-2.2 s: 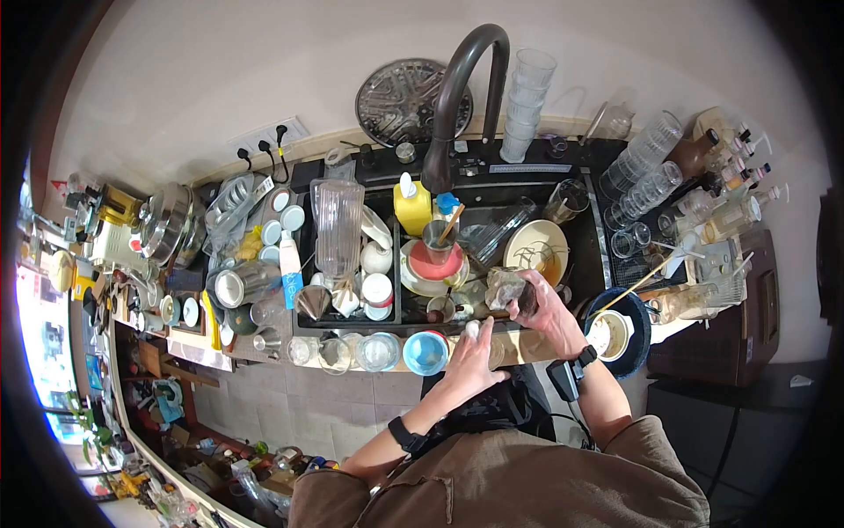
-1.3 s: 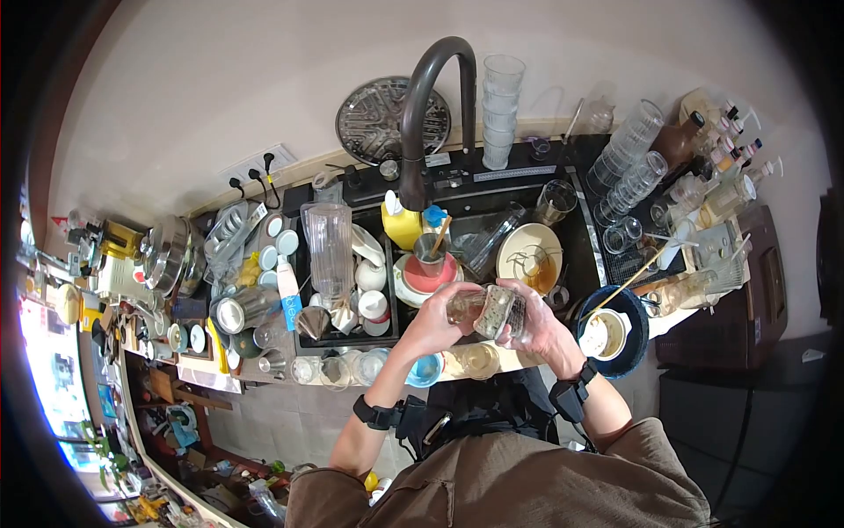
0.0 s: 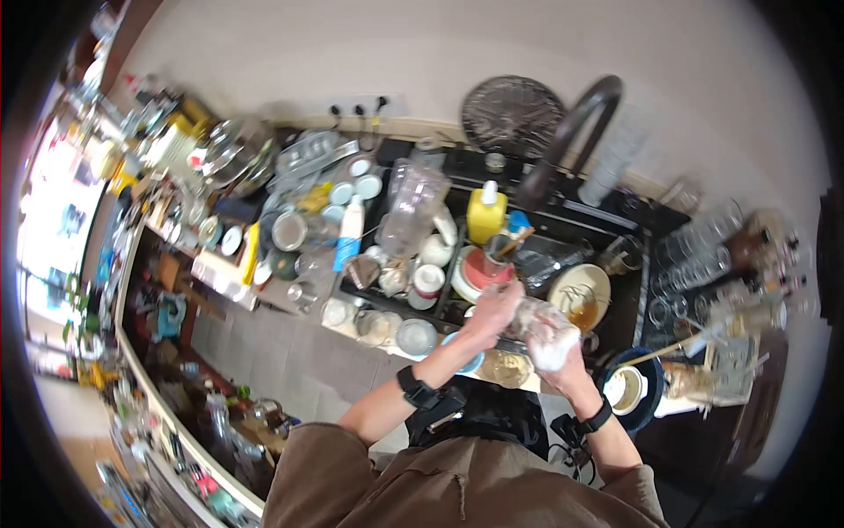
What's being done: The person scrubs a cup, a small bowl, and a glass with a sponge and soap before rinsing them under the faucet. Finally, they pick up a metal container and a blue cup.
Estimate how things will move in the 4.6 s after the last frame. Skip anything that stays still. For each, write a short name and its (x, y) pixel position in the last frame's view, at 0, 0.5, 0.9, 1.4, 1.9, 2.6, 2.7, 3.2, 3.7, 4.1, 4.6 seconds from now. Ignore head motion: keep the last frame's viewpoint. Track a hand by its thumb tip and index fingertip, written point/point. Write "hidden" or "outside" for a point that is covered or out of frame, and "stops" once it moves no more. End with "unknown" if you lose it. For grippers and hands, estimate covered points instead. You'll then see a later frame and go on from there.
grey soapy sponge: (538, 321) (546, 328) (547, 319) (559, 319) (565, 321) (574, 323) (573, 323) (566, 327) (560, 330) (555, 332) (589, 308)
clear drinking glass: (524, 318) (531, 319) (532, 322) (543, 321) (540, 341) hidden hidden hidden hidden (545, 334) (458, 312)
left hand: (517, 283)/(520, 301) (529, 293)/(524, 294) (526, 290)/(530, 307) (547, 306)/(542, 305) (547, 364)/(553, 353) (550, 364)/(559, 347) (551, 355)/(553, 329) (551, 359)/(554, 344) (553, 357)/(562, 348) (541, 342)/(542, 317) (486, 339)/(472, 294)
right hand: (529, 344)/(531, 337) (554, 308)/(536, 298) (519, 331)/(533, 324) (569, 302)/(564, 295) (544, 333)/(549, 333) (555, 332)/(558, 335) (549, 320)/(550, 324) (559, 328)/(555, 322) (558, 327)/(559, 326) (561, 300)/(550, 309) (619, 285)/(606, 278)

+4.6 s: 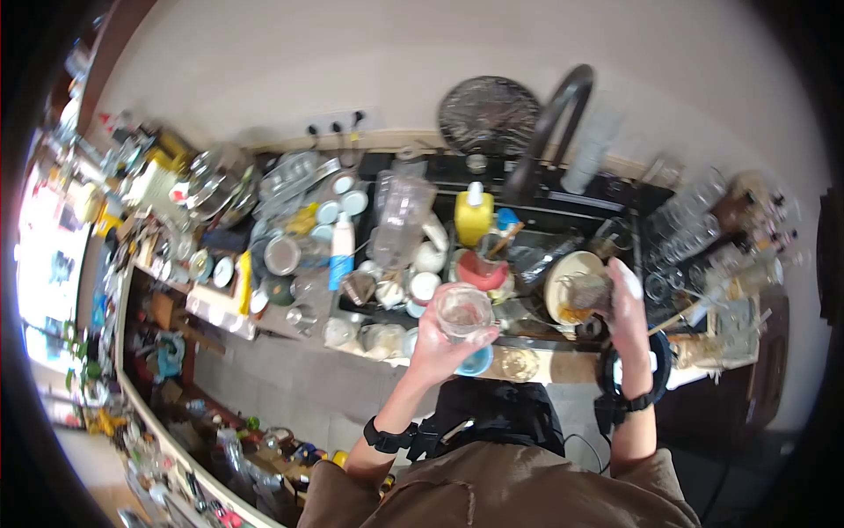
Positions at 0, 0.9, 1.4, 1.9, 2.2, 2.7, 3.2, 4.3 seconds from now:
grey soapy sponge: (589, 292) (556, 321) (543, 343) (556, 322) (574, 291) (587, 280) (552, 316) (532, 314)
clear drinking glass: (464, 313) (325, 329) (329, 330) stops
clear drinking glass: (520, 363) (520, 363) (520, 363) (536, 322) (548, 279) (530, 289) (540, 301) (523, 320)
left hand: (495, 335)/(475, 293) (343, 321)/(318, 316) (348, 324)/(316, 317) (326, 326)/(313, 317) (477, 277)/(480, 271) (512, 263)/(514, 260) (538, 279)/(530, 265) (537, 343)/(542, 314)
right hand: (616, 265)/(602, 260) (557, 326)/(555, 324) (527, 358)/(547, 344) (554, 319)/(564, 325) (570, 292)/(572, 292) (584, 304)/(590, 287) (565, 288)/(545, 290) (531, 319)/(532, 322)

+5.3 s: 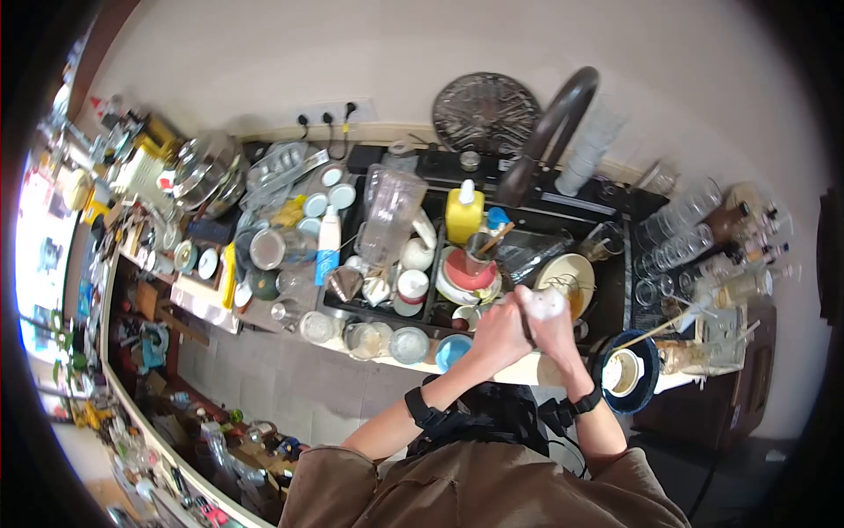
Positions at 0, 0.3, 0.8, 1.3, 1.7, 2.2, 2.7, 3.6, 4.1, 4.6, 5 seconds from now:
grey soapy sponge: (526, 321) (514, 314) (506, 311) (513, 306) (532, 299) (558, 289) (541, 315) (523, 314) (513, 313) (510, 318) (523, 326)
clear drinking glass: (512, 334) (512, 337) (506, 336) (510, 330) (515, 325) (522, 319) (525, 330) (515, 328) (509, 327) (501, 338) (510, 338)
left hand: (533, 334)/(518, 310) (533, 343)/(531, 326) (523, 333)/(529, 321) (526, 335)/(526, 315) (532, 325)/(515, 299) (533, 325)/(540, 308) (543, 350)/(531, 301) (526, 333)/(516, 294) (532, 344)/(523, 316) (510, 342)/(518, 326) (523, 345)/(509, 309)
right hand: (523, 304)/(521, 299) (517, 302)/(516, 316) (513, 297)/(512, 313) (515, 291)/(517, 309) (510, 294)/(519, 306) (569, 290)/(548, 293) (537, 304)/(534, 314) (519, 293)/(523, 296) (509, 302)/(517, 308) (511, 308)/(509, 314) (510, 312)/(510, 315)

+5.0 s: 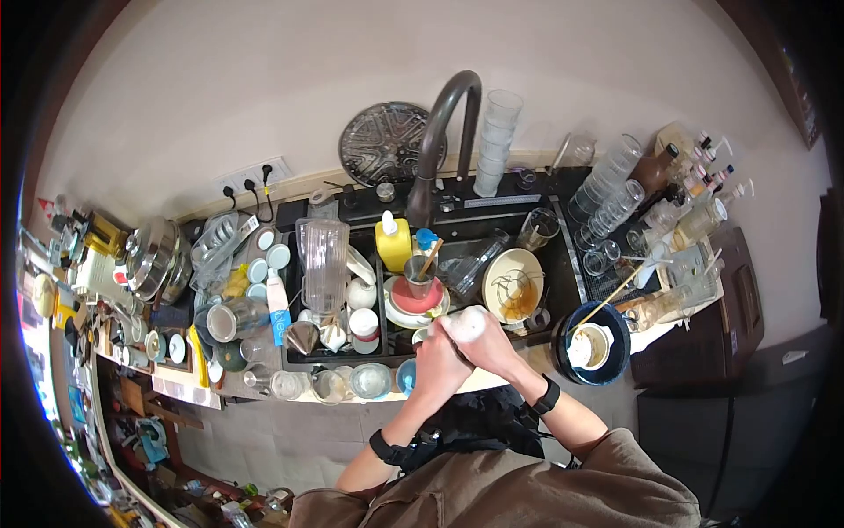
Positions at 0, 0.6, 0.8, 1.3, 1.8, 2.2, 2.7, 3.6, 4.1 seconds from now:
grey soapy sponge: (462, 334) (485, 339) (498, 322) (501, 326) (485, 339) (471, 340) (468, 341) (474, 337) (479, 334)
clear drinking glass: (458, 349) (471, 344) (475, 338) (483, 353) (390, 347) (415, 372) (423, 376) (423, 375) (430, 374)
left hand: (472, 352)/(449, 322) (486, 352)/(474, 318) (491, 353)/(469, 315) (496, 369)/(474, 331) (422, 356)/(377, 322) (438, 386)/(406, 344) (441, 385)/(413, 350) (447, 386)/(411, 348) (452, 388)/(421, 345)
right hand: (447, 325)/(450, 328) (482, 321)/(484, 323) (512, 313)/(513, 313) (515, 326)/(514, 328) (497, 336)/(498, 336) (484, 337)/(485, 340) (480, 331)/(482, 336) (480, 337)/(480, 335) (486, 336)/(488, 334)

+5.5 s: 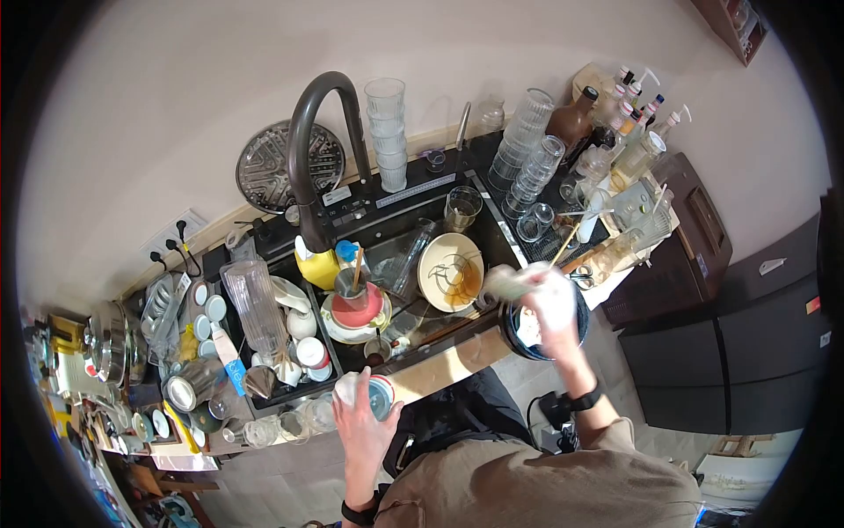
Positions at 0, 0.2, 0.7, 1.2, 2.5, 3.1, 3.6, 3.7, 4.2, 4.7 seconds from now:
grey soapy sponge: (502, 284) (604, 269) (590, 275) hidden hidden hidden hidden hidden hidden hidden
clear drinking glass: (373, 397) (372, 397) (368, 399) (363, 379) (308, 381) (319, 329) (281, 343) (280, 344) (328, 294) (366, 256)
dark gooseneck faucet: (301, 132) (301, 132) (301, 132) (301, 132) (301, 132) (301, 132) (303, 141) (301, 144) (356, 146) (350, 145)
left hand: (399, 407)/(366, 371) (393, 406)/(360, 372) (387, 404)/(350, 378) (364, 378)/(337, 353) (303, 370)/(298, 360) (319, 308)/(318, 308) (278, 322)/(284, 322) (280, 324)/(293, 316) (391, 254)/(359, 260) (370, 256)/(350, 252)
right hand: (523, 304)/(523, 292) (618, 280)/(613, 272) (583, 284)/(591, 278) (611, 279)/(613, 274) (360, 250)/(359, 242) (315, 261)/(323, 279) (305, 254)/(315, 233) (306, 259)/(312, 241) (356, 247)/(357, 228) (365, 240)/(365, 248)

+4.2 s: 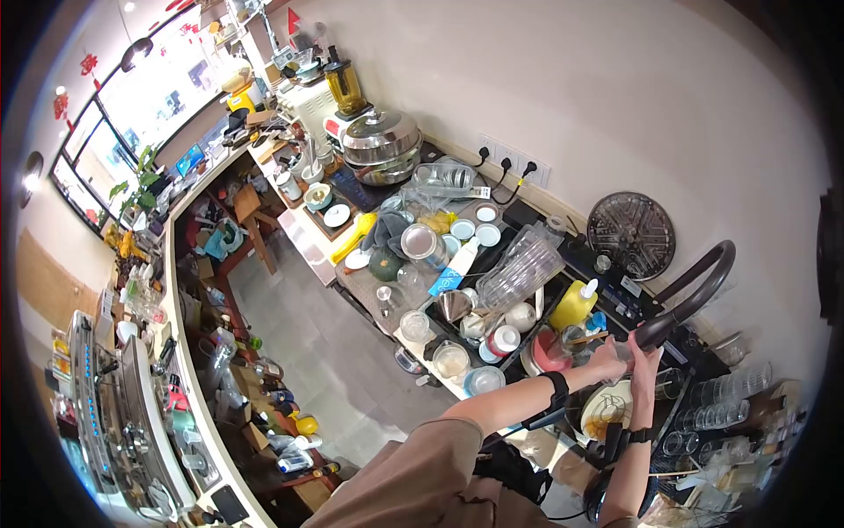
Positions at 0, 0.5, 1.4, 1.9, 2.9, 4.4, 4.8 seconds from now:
clear drinking glass: (593, 338) (619, 345) hidden hidden (602, 348) (606, 359) (611, 348)
left hand: (632, 363)/(608, 339) (626, 349)/(616, 331) (623, 335)/(619, 337) (621, 374)/(626, 343) (597, 324)/(605, 336) (617, 341)/(616, 352) (616, 330)/(611, 333)
right hand: (632, 336)/(640, 327) (628, 336)/(621, 339) (630, 339)/(621, 341) (632, 340)/(621, 346) (619, 327)/(619, 335) (629, 346)/(616, 346) (623, 336)/(617, 342)

